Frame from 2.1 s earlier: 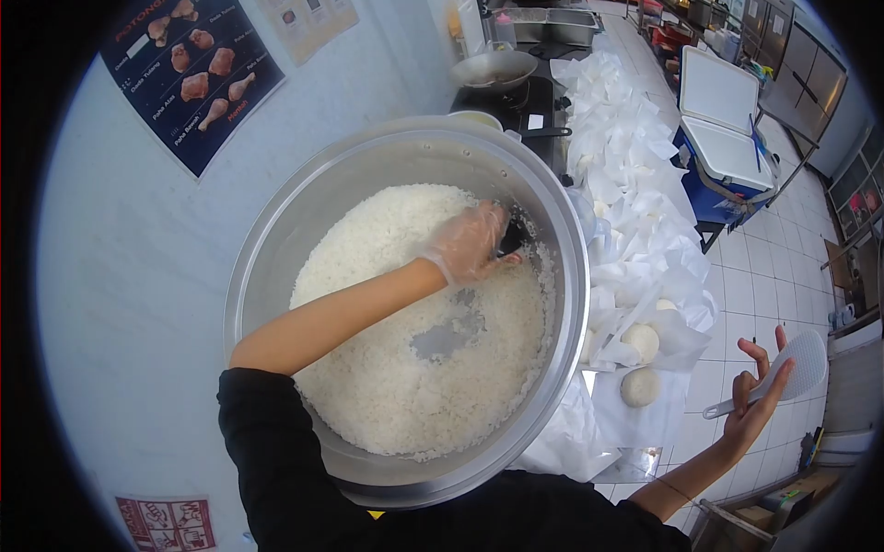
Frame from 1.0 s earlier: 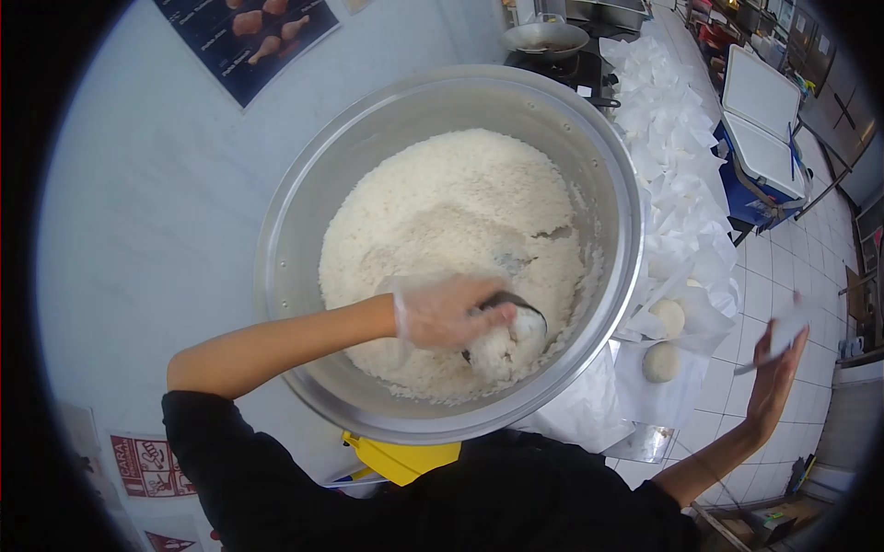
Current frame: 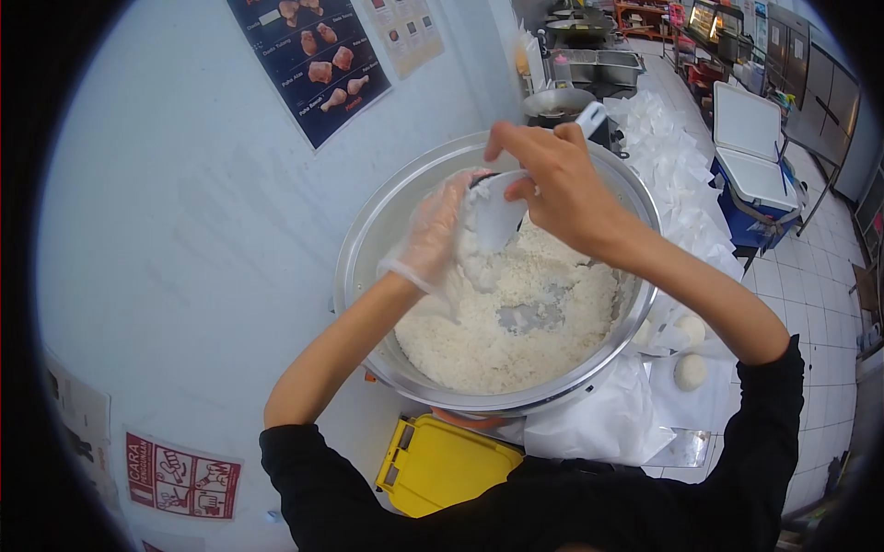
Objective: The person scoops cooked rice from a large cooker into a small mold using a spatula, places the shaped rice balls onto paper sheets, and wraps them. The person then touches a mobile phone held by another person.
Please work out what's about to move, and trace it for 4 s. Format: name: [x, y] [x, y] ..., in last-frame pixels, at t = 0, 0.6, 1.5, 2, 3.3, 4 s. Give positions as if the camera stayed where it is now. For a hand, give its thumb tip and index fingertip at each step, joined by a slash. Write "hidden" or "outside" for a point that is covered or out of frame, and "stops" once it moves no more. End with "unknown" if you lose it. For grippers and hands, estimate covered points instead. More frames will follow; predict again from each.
small black rice mold: [477, 207] [434, 180] [442, 204] hidden [598, 408] [598, 408]
white plastic rice spatula: [514, 196] [504, 182] [475, 172] hidden [422, 329] [422, 329]
left hand: [466, 176]/[492, 179] [421, 138]/[454, 156] [415, 152]/[458, 156] unknown
right hand: [522, 184]/[500, 160] [507, 186]/[477, 186] [484, 176]/[480, 113] unknown

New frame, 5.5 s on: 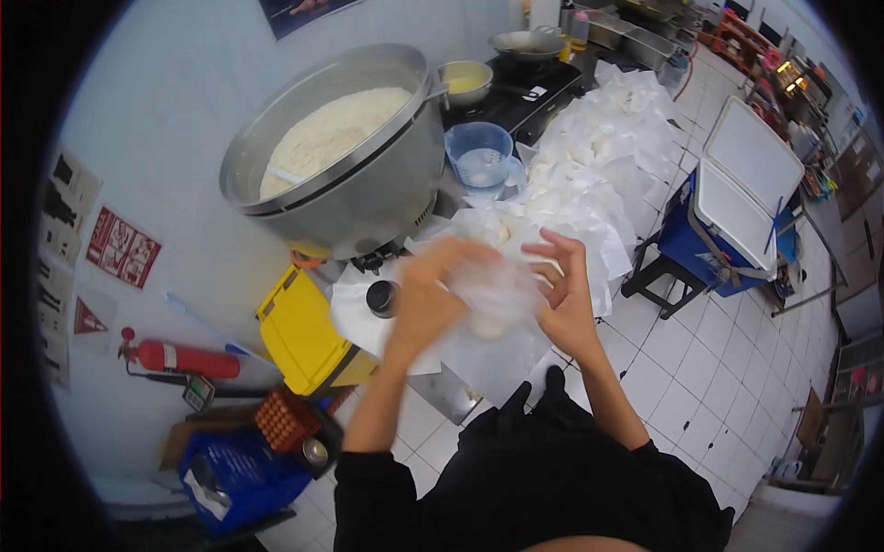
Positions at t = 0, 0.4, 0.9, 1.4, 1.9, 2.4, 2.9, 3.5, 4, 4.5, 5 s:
white wrapping paper sheet: [492, 352] [492, 352] [487, 339] [492, 344] [486, 355] [496, 359] [468, 379] stops
shaped rice ball: [488, 323] [488, 323] [488, 323] [488, 323] [485, 363] [488, 360] [460, 383] stops
left hand: [469, 276]/[478, 246] [283, 113]/[257, 93] [477, 394]/[481, 373] [490, 397]/[472, 366] [471, 414]/[462, 406] [473, 413]/[478, 404] [429, 417]/[436, 422] [427, 415]/[421, 418] [475, 409]/[467, 389] [472, 411]/[460, 391] [439, 383]/[423, 375]
right hand: [532, 285]/[548, 241] [566, 299]/[561, 272] [542, 363]/[519, 354] [538, 366]/[519, 368] [544, 350]/[537, 356] [556, 349]/[550, 350] [509, 350]/[514, 359] [501, 347]/[513, 348] [466, 330]/[464, 316] [458, 360]/[429, 345] [438, 364]/[417, 355]

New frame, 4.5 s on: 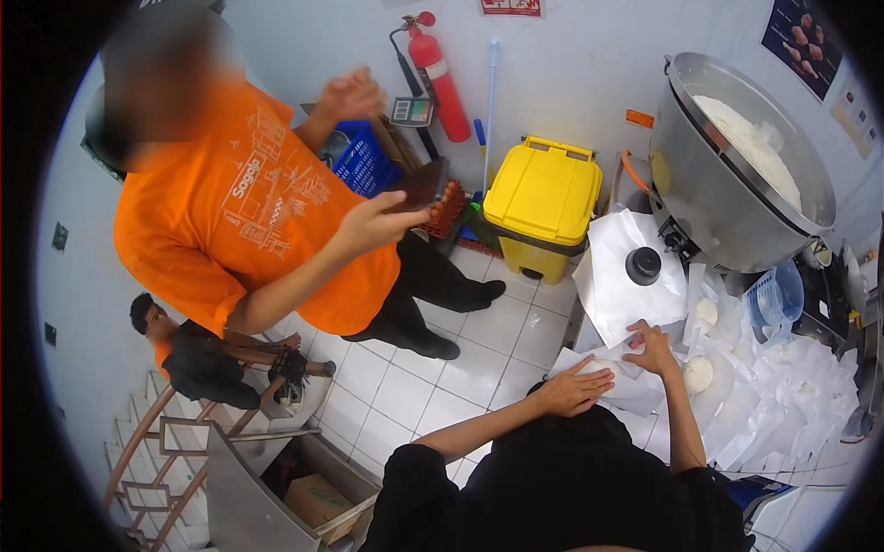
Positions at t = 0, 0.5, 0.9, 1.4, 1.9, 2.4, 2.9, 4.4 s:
left hand: [594, 398]/[613, 380] [602, 355]/[599, 335] [599, 332]/[596, 326] [567, 328]/[567, 326] [561, 340]/[574, 335] [555, 352]/[569, 347] [560, 344]/[571, 338] [555, 353]/[569, 346]
right hand: [625, 362]/[631, 330] [626, 348]/[627, 326] [629, 353]/[634, 327] [649, 353]/[653, 342] [631, 365]/[625, 345] [630, 366]/[624, 356] [595, 388]/[598, 372] [624, 346]/[647, 338]

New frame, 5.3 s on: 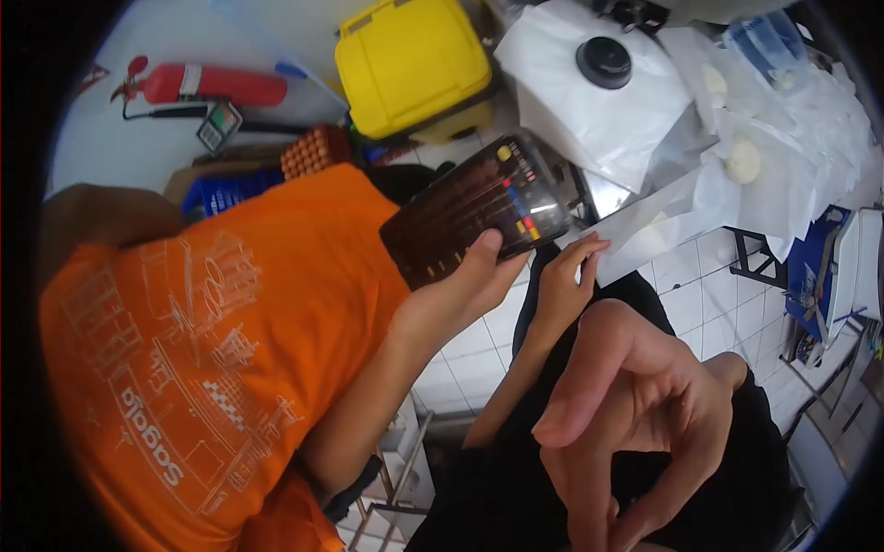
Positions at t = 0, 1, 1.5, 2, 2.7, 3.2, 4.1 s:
left hand: [595, 253]/[603, 241] [598, 253]/[603, 232] [534, 298]/[528, 285] [497, 323]/[497, 323] [502, 326]/[504, 324] [517, 344]/[515, 340] [457, 251]/[469, 227]
right hand: [620, 542]/[496, 424] [539, 518]/[403, 405] [736, 422]/[720, 332] [857, 255]/[849, 233] [819, 202]/[792, 181] [737, 171]/[721, 148] [626, 141]/[615, 90]

